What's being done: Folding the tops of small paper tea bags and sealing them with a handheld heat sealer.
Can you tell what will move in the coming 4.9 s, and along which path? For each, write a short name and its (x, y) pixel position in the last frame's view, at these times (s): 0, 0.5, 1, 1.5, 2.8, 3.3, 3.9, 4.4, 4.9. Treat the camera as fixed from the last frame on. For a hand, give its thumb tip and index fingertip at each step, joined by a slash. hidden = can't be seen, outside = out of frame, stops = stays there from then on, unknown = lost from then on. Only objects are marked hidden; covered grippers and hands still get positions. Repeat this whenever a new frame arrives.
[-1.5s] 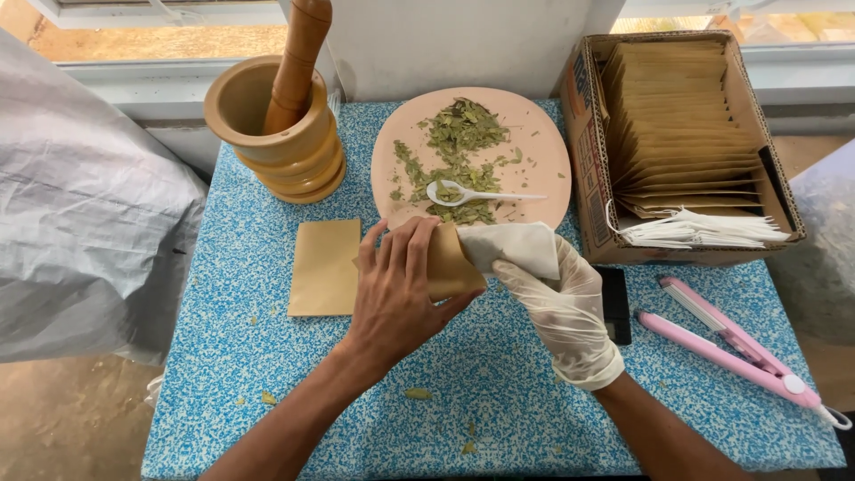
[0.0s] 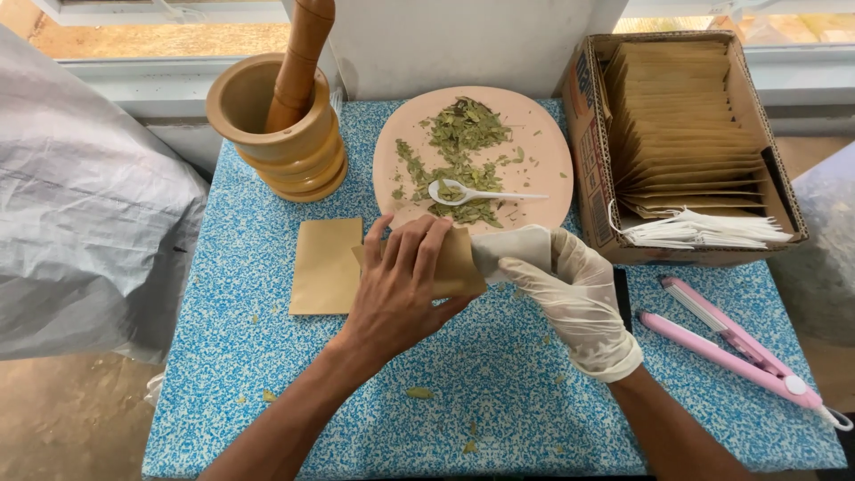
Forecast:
brown paper pouch: (423, 265) (427, 268) (429, 273) (439, 284) (453, 309) (462, 319) (467, 313) stops
white filled tea bag: (509, 251) (506, 257) (505, 267) (508, 280) (526, 298) hidden hidden hidden hidden
left hand: (481, 285)/(450, 219) (484, 290)/(458, 222) (475, 302)/(463, 225) (485, 335)/(477, 245) (494, 373)/(499, 268) (504, 387)/(499, 285) (490, 367)/(487, 263) (496, 367)/(490, 280) (494, 362)/(486, 276)
right hand: (498, 263)/(516, 244) (489, 271)/(502, 253) (505, 308)/(510, 267) (505, 349)/(505, 291) (539, 405)/(499, 329) (500, 417)/(472, 298) (490, 408)/(464, 300) (489, 416)/(474, 274) (476, 411)/(466, 294)

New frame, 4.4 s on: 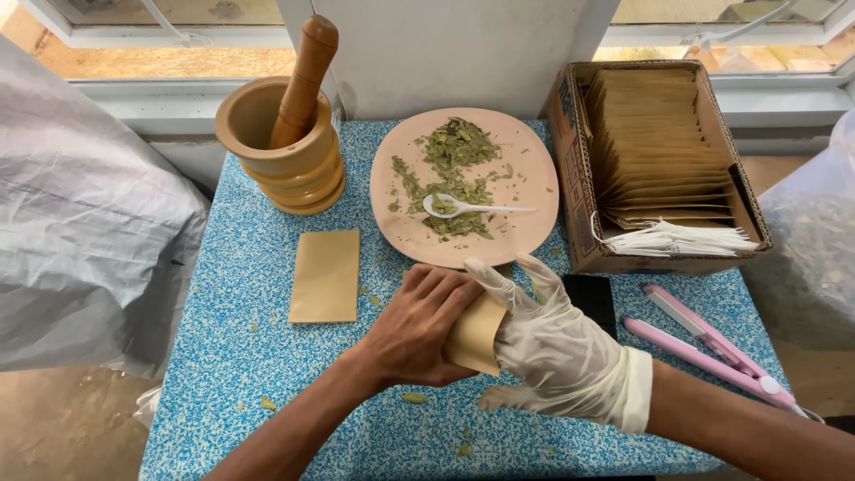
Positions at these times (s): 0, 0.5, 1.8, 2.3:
brown paper pouch: (462, 325) (462, 325) (451, 308) (447, 301)
left hand: (488, 373)/(481, 289) (486, 369)/(478, 286) (475, 356)/(470, 266) (472, 344)/(463, 259)
right hand: (481, 421)/(466, 284) (469, 415)/(458, 303) (472, 390)/(456, 298) (473, 379)/(460, 292)

